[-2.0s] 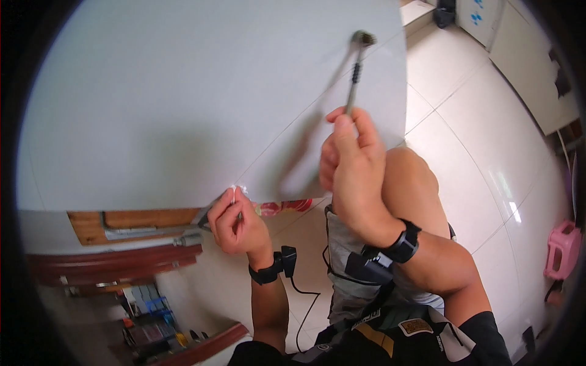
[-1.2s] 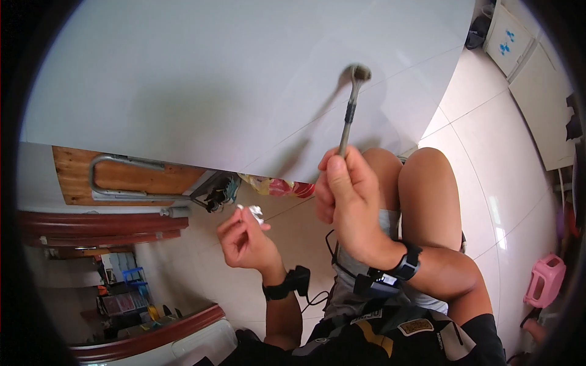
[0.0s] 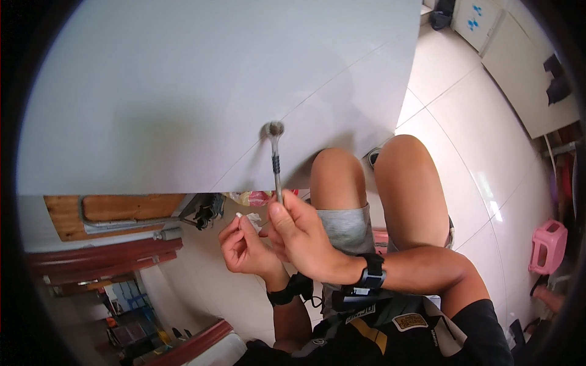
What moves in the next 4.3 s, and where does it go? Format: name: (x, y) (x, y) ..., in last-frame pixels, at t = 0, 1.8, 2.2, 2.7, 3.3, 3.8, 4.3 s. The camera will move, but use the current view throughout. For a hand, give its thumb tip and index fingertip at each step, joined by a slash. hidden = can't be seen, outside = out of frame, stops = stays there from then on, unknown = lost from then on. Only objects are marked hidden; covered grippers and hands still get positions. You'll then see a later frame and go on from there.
small grey cleaning brush: (277, 178) (367, 92) (415, 65) (289, 174) (273, 203) (309, 147) (299, 157)
white cotton swab with tissue scrap: (250, 220) (250, 132) (233, 166) (219, 197) (260, 213) (267, 211) hidden
left hand: (241, 220)/(242, 229) (251, 139)/(251, 154) (383, 73)/(380, 68) (230, 195)/(229, 206) (262, 214)/(261, 220) (268, 215)/(264, 224) (279, 205)/(270, 211)
right hand: (273, 199)/(275, 215) (340, 116)/(334, 133) (386, 88)/(376, 98) (286, 199)/(283, 221) (274, 213)/(275, 233) (289, 180)/(286, 202) (292, 171)/(289, 199)

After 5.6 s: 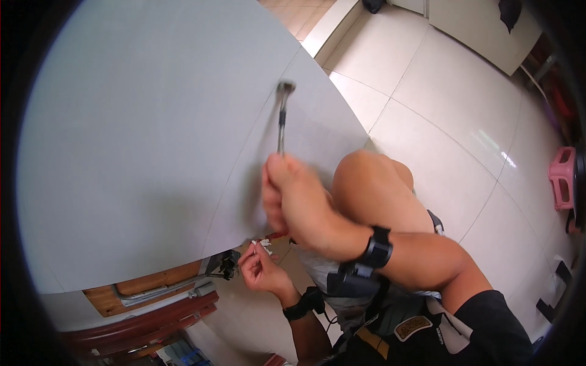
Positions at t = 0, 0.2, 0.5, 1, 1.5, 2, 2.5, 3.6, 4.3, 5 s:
small grey cleaning brush: (281, 135) (297, 114) (289, 140) (260, 246) (258, 260) (261, 258) (282, 233) (278, 184) (294, 135) (286, 183)
white cotton swab with tissue scrap: (261, 244) (262, 244) (263, 245) (258, 262) (255, 268) (255, 268) (261, 264) (258, 229) (261, 169) (253, 228)
left hand: (257, 246)/(260, 254) (258, 247)/(260, 255) (260, 247)/(261, 255) (258, 264)/(258, 272) (254, 269)/(256, 277) (256, 268)/(256, 276) (260, 266)/(260, 274) (259, 229)/(259, 241) (270, 177)/(266, 179) (257, 229)/(259, 236)
right hand: (275, 147)/(271, 173) (283, 134)/(278, 160) (276, 164)/(276, 189) (260, 258)/(268, 272) (263, 272)/(272, 281) (267, 272)/(274, 281) (279, 256)/(286, 265) (271, 202)/(270, 224) (289, 143)/(282, 166) (278, 204)/(278, 225)

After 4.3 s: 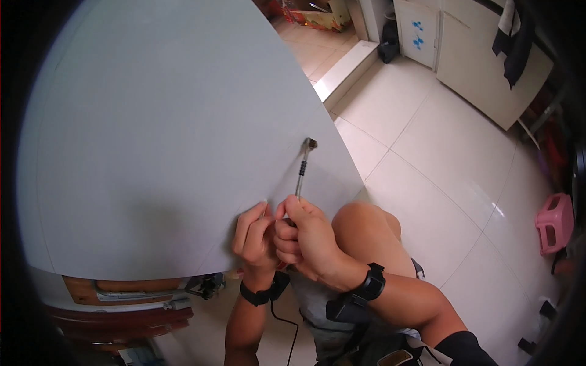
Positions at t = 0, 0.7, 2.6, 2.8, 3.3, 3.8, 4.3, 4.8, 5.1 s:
small grey cleaning brush: (300, 181) (286, 222) (321, 162) (301, 185) (258, 276) (240, 287) (244, 283) (244, 277) (256, 269)
white cotton swab with tissue scrap: (265, 205) (245, 255) (254, 268) (254, 269) (244, 282) (248, 290) (251, 283) stops
left hand: (271, 214)/(269, 216) (249, 257)/(250, 263) (251, 269)/(251, 278) (252, 272)/(253, 280) (244, 283)/(244, 290) (248, 292)/(248, 298) (254, 286)/(251, 292) (257, 285)/(254, 290) (257, 285)/(254, 287)
right hand: (295, 188)/(286, 207) (276, 239)/(273, 257) (303, 180)/(293, 197) (290, 198)/(282, 215) (256, 287)/(258, 301) (249, 294)/(250, 312) (247, 287)/(247, 306) (246, 281)/(243, 300) (256, 272)/(251, 289)

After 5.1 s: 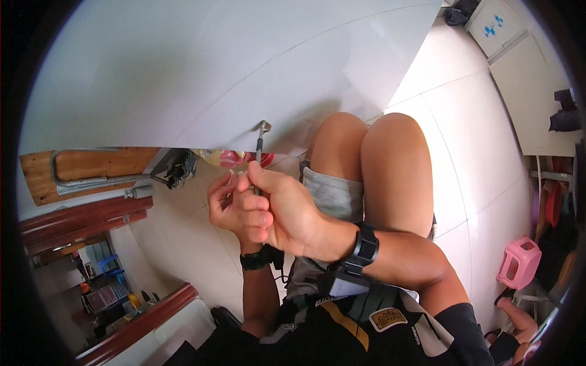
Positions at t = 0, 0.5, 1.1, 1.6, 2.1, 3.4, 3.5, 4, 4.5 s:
small grey cleaning brush: (258, 156) (282, 134) (356, 93) (399, 55) (372, 79) (453, 74) (446, 74) (281, 148) (232, 175)
white cotton swab with tissue scrap: (235, 174) (253, 127) (266, 108) (281, 101) (298, 91) (396, 31) (387, 42) hidden hidden
left hand: (239, 180)/(234, 182) (251, 134)/(245, 142) (269, 113)/(266, 123) (285, 108)/(277, 117) (290, 98)/(285, 110) (387, 48)/(397, 46) (381, 60)/(388, 56) (286, 132)/(284, 132) (277, 196)/(276, 195)
right hand: (257, 161)/(245, 184) (272, 138)/(260, 157) (339, 87)/(330, 97) (379, 57)/(360, 75) (352, 73)/(341, 83) (439, 64)/(421, 68) (427, 65)/(410, 70) (276, 155)/(255, 182) (233, 188)/(227, 227)

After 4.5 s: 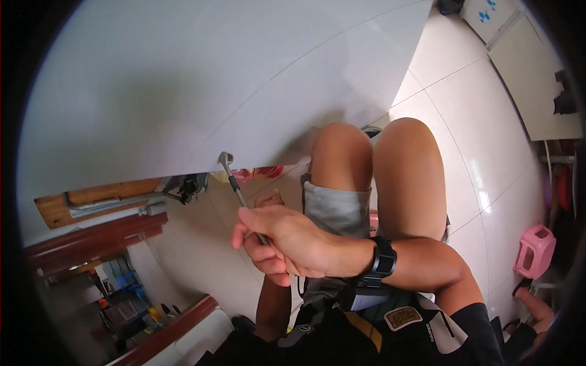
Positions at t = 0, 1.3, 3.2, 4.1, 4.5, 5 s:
small grey cleaning brush: (240, 196) (283, 165) (445, 66) (372, 72) (394, 62) (417, 76)
left hand: (287, 209)/(286, 208) (276, 193)/(274, 191) (390, 78)/(390, 75) (272, 219)/(274, 219) (282, 198)/(282, 198) (351, 98)/(352, 97)
right hand: (242, 208)/(239, 245) (273, 172)/(259, 197) (431, 65)/(406, 68) (357, 87)/(331, 98) (372, 74)/(358, 84) (409, 71)/(396, 77)

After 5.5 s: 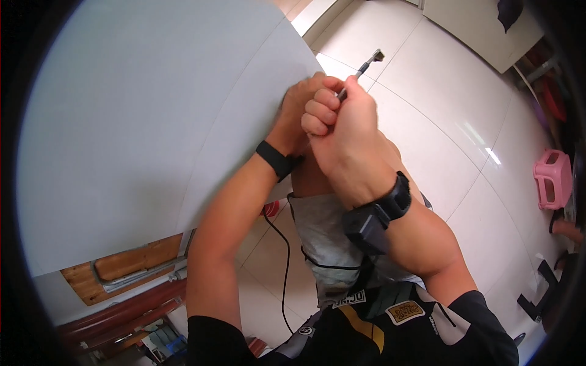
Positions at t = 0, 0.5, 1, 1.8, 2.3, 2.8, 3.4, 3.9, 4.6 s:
small grey cleaning brush: (358, 74) (290, 111) (245, 237) (248, 219) (256, 201) (246, 197) (247, 179) (267, 147) (297, 113)
white cotton swab with tissue scrap: hidden hidden hidden hidden hidden hidden (251, 183) (254, 171) (259, 151)
left hand: (332, 93)/(329, 98) (267, 203)/(268, 202) (290, 245)/(288, 245) (259, 236)/(256, 237) (277, 201)/(273, 202) (288, 226)/(287, 228) (256, 187)/(254, 197) (288, 186)/(287, 189) (264, 152)/(261, 164)
right hand: (349, 78)/(330, 84) (294, 121)/(274, 139) (250, 239)/(241, 263) (248, 224)/(248, 235) (254, 206)/(249, 223) (249, 197)/(236, 217) (253, 174)/(239, 198) (261, 149)/(250, 169) (289, 117)/(279, 129)

